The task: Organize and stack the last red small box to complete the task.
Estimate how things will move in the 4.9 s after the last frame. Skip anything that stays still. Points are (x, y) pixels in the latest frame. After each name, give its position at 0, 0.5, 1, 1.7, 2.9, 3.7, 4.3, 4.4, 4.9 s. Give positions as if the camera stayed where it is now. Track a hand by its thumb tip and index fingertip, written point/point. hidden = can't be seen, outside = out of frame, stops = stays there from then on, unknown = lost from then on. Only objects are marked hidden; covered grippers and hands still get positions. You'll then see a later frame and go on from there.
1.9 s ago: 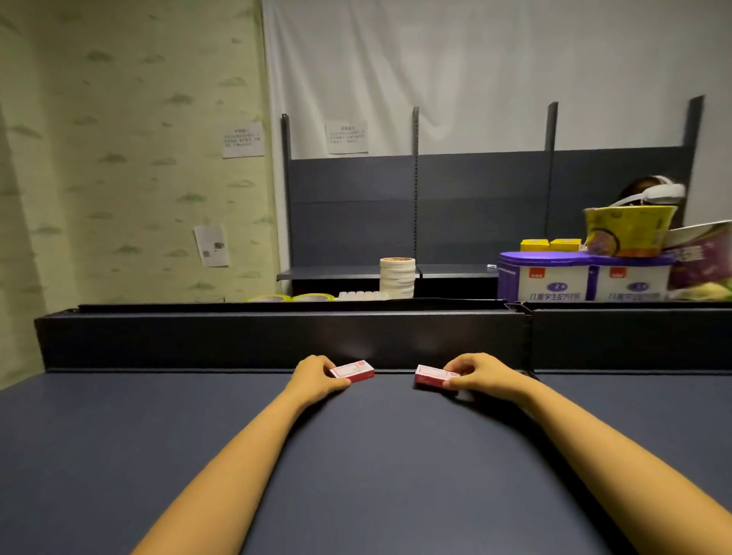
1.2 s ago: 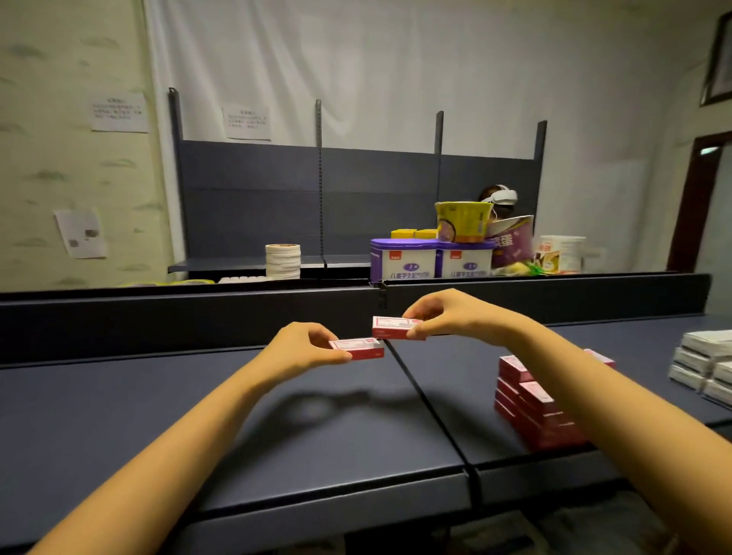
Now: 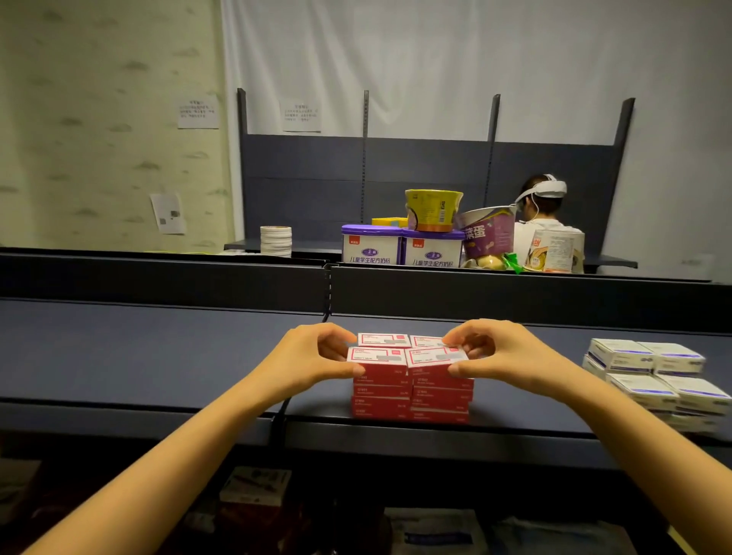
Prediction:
small red and white box: (377, 362) (386, 362) (387, 359) (387, 359) (387, 359) (387, 359) (387, 359) (388, 360) (389, 310)
small red and white box: (383, 340) (383, 340) (383, 340) (387, 344) (386, 317) (382, 317) (377, 304) stops
small red and white box: (431, 341) (431, 341) (431, 341) (431, 338) (434, 311) (413, 317) (407, 310) stops
left hand: (365, 364)/(361, 340) (372, 364)/(366, 337) (362, 341)/(358, 319) (362, 349)/(376, 336) (375, 318)/(376, 307) (372, 319)/(369, 307) (370, 335)/(379, 325) (368, 354)/(378, 336) (380, 316)/(381, 301)
right hand: (446, 363)/(441, 342) (455, 365)/(453, 341) (460, 338)/(457, 317) (456, 344)/(438, 343) (445, 314)/(443, 299) (420, 321)/(424, 310) (445, 339)/(436, 327) (454, 363)/(438, 337) (460, 377)/(445, 346)

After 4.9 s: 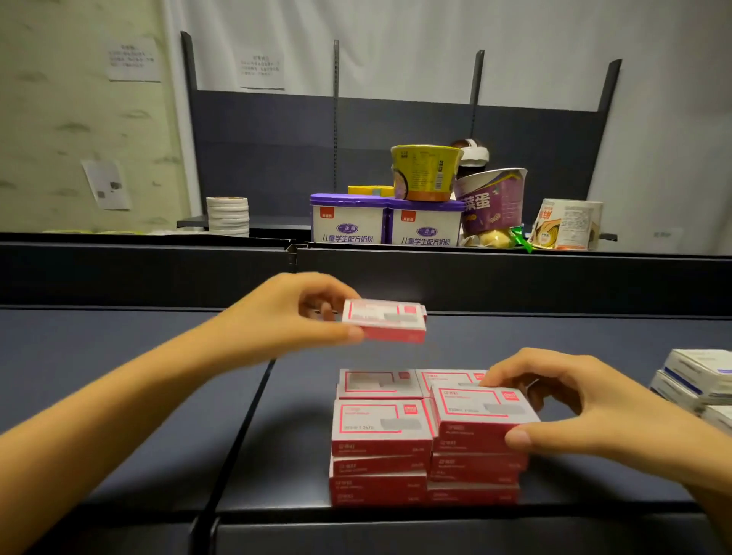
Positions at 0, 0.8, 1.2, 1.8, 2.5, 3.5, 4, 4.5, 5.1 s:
small red and white box: (384, 319) (366, 306) stops
small red and white box: (483, 414) (414, 290) (407, 304) stops
small red and white box: (379, 383) (379, 383) (379, 383) (379, 383) (377, 382) (367, 323) stops
small red and white box: (453, 378) (453, 378) (453, 378) (453, 378) (459, 383) (426, 316) (411, 322) stops
small red and white box: (480, 445) (480, 445) (480, 445) (480, 445) (480, 445) (480, 445) (480, 445) (480, 445) (477, 425)
left hand: (372, 334)/(372, 307) (355, 313)/(351, 304) (354, 311)/(344, 295) (373, 324)/(375, 306) (354, 392)/(369, 361) (354, 325)/(347, 306) (355, 323)/(345, 305) (367, 306)/(363, 300) (360, 445)/(359, 401)
right hand: (519, 449)/(478, 381) (421, 295)/(416, 280) (412, 311)/(412, 296) (454, 333)/(432, 320) (505, 395)/(461, 363) (443, 323)/(435, 305) (426, 328)/(425, 310) (433, 306)/(431, 295) (525, 463)/(475, 399)

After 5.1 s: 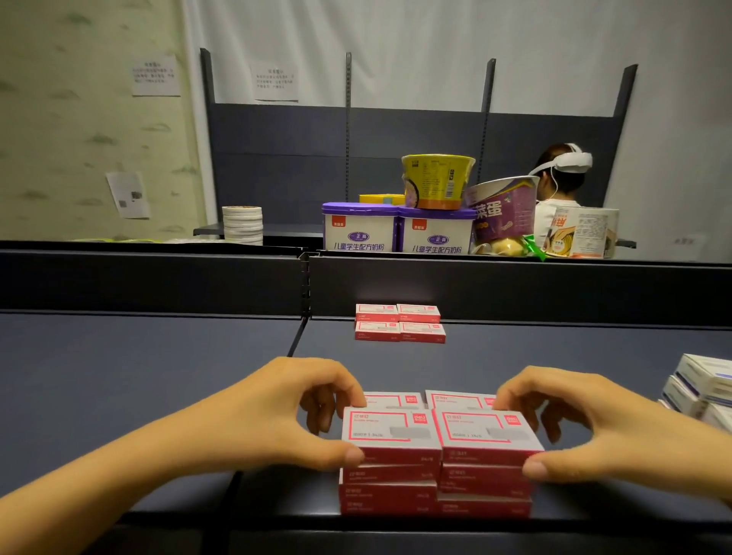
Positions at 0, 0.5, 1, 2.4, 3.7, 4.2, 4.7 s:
small red and white box: (391, 433) (384, 309) (381, 323) stops
small red and white box: (487, 436) (475, 396) (429, 306) (420, 324) stops
small red and white box: (390, 471) (390, 471) (390, 471) (389, 457) (379, 342) (378, 348) (378, 348)
small red and white box: (486, 473) (486, 473) (486, 473) (485, 461) (426, 344) (428, 352) (428, 352)
left hand: (369, 453)/(369, 409) (373, 314)/(373, 299) (369, 328)/(365, 314) (366, 493)/(361, 427) (371, 346)/(361, 331) (377, 324)/(375, 322) (366, 419)/(367, 393)
right hand: (536, 476)/(486, 409) (506, 423)/(483, 379) (441, 314)/(439, 300) (540, 516)/(496, 431) (438, 354)/(444, 337) (454, 334)/(455, 325) (493, 432)/(467, 395)

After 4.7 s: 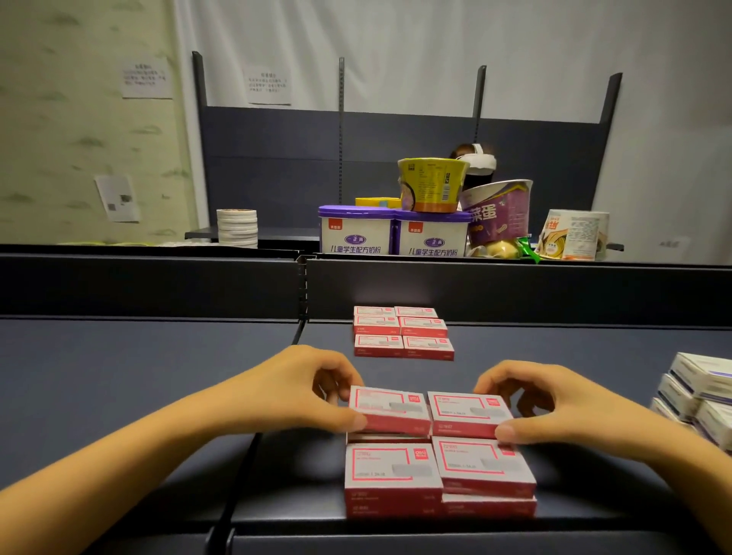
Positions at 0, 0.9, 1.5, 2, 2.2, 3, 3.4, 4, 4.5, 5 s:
small red and white box: (389, 410) (378, 335) stops
small red and white box: (469, 413) (433, 330) (428, 337) stops
small red and white box: (393, 470) (393, 470) (393, 470) (395, 475) (391, 482) (379, 359) (377, 360) (380, 368) stops
small red and white box: (484, 467) (484, 467) (484, 467) (483, 469) (486, 471) (479, 388) (433, 361) (431, 370) stops
small red and white box: (388, 437) (388, 437) (388, 437) (388, 437) (388, 437) (388, 437) (388, 437) (388, 437) (385, 410) (370, 347)
left hand: (370, 422)/(369, 396) (367, 342)/(358, 328) (368, 329)/(356, 314) (381, 491)/(378, 438) (380, 498)/(369, 438) (370, 362)/(358, 336) (370, 360)/(356, 341) (382, 371)/(384, 362) (372, 423)/(373, 392) (361, 352)/(360, 333)
right hand: (498, 432)/(468, 396) (444, 334)/(442, 317) (441, 335)/(445, 309) (532, 494)/(491, 435) (535, 514)/(493, 437) (501, 394)/(488, 365) (445, 362)/(443, 346) (459, 375)/(451, 365) (492, 449)/(466, 407) (494, 449)/(472, 407)

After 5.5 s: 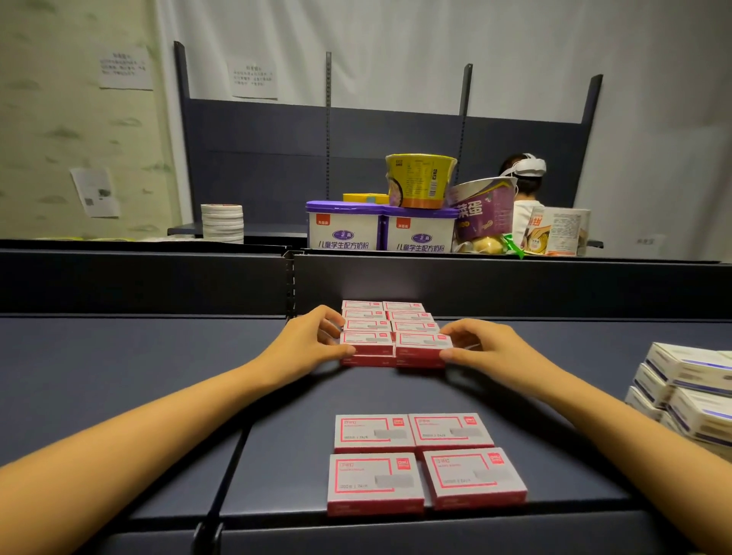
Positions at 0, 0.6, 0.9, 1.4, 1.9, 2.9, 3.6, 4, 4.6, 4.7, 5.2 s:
small red and white box: (374, 482) (374, 482) (377, 482) (367, 369) (364, 369) (368, 370) (367, 376) (366, 379) (366, 379) (367, 380) (371, 373)
small red and white box: (474, 476) (474, 476) (472, 481) (472, 479) (471, 459) (423, 372) (423, 374) (423, 374) (423, 374) (420, 378) (426, 374)
small red and white box: (373, 431) (373, 431) (373, 431) (373, 431) (373, 431) (373, 431) (365, 375) (364, 356) (365, 357) (364, 357) (370, 354)
small red and white box: (451, 430) (451, 430) (451, 430) (451, 430) (451, 430) (451, 430) (446, 438) (449, 435) (424, 359) (423, 359) (426, 354)
left hand: (356, 347)/(348, 322) (358, 365)/(354, 358) (362, 488)/(359, 447) (350, 386)/(350, 360) (353, 374)/(342, 352) (360, 372)/(353, 352) (352, 392)/(351, 361) (359, 363)/(351, 339) (355, 379)/(339, 344) (357, 379)/(337, 351) (365, 371)/(341, 352)
right hand: (437, 349)/(432, 332) (472, 374)/(469, 364) (513, 492)/(489, 444) (505, 495)/(482, 445) (515, 490)/(483, 426) (448, 371)/(453, 351) (476, 459)/(452, 408) (472, 452)/(455, 410) (435, 374)/(443, 346) (433, 378)/(445, 350) (434, 368)/(447, 345)

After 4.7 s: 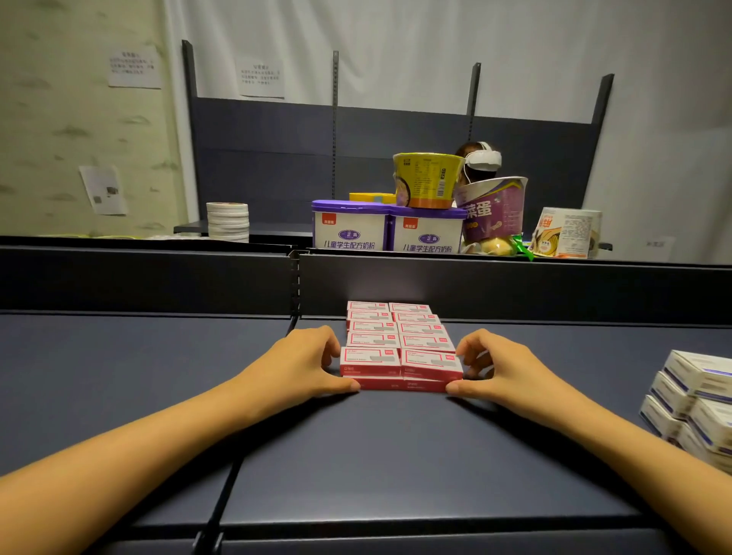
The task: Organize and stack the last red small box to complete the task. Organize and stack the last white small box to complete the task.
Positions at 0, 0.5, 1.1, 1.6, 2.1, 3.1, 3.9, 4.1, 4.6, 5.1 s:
small red and white box: (429, 385) (434, 379) (440, 378) stops
small red and white box: (431, 364) (434, 358) (440, 358) stops
small white paper clip box: (699, 371) (699, 371) (699, 371) (699, 371) (718, 362) (563, 323) (593, 315) (709, 316) stops
small white paper clip box: hidden hidden hidden outside outside (624, 290) (607, 316) (689, 317) stops
small white paper clip box: (711, 419) (711, 419) (711, 419) (711, 419) (711, 419) (711, 419) (711, 419) (711, 419) (723, 432) (694, 394)
left hand: (362, 383)/(342, 353) (370, 374)/(346, 354) (559, 386)/(538, 341) outside/(717, 334) (708, 369)/(686, 344) (544, 332)/(523, 312) (554, 315)/(530, 293) (627, 322)/(619, 308) outside/(723, 394) outside/(702, 377)
right hand: (441, 383)/(453, 354) (442, 372)/(455, 349) outside/(662, 302) outside outside (613, 303)/(607, 282) (595, 316)/(588, 293) (659, 313)/(648, 296) outside outside

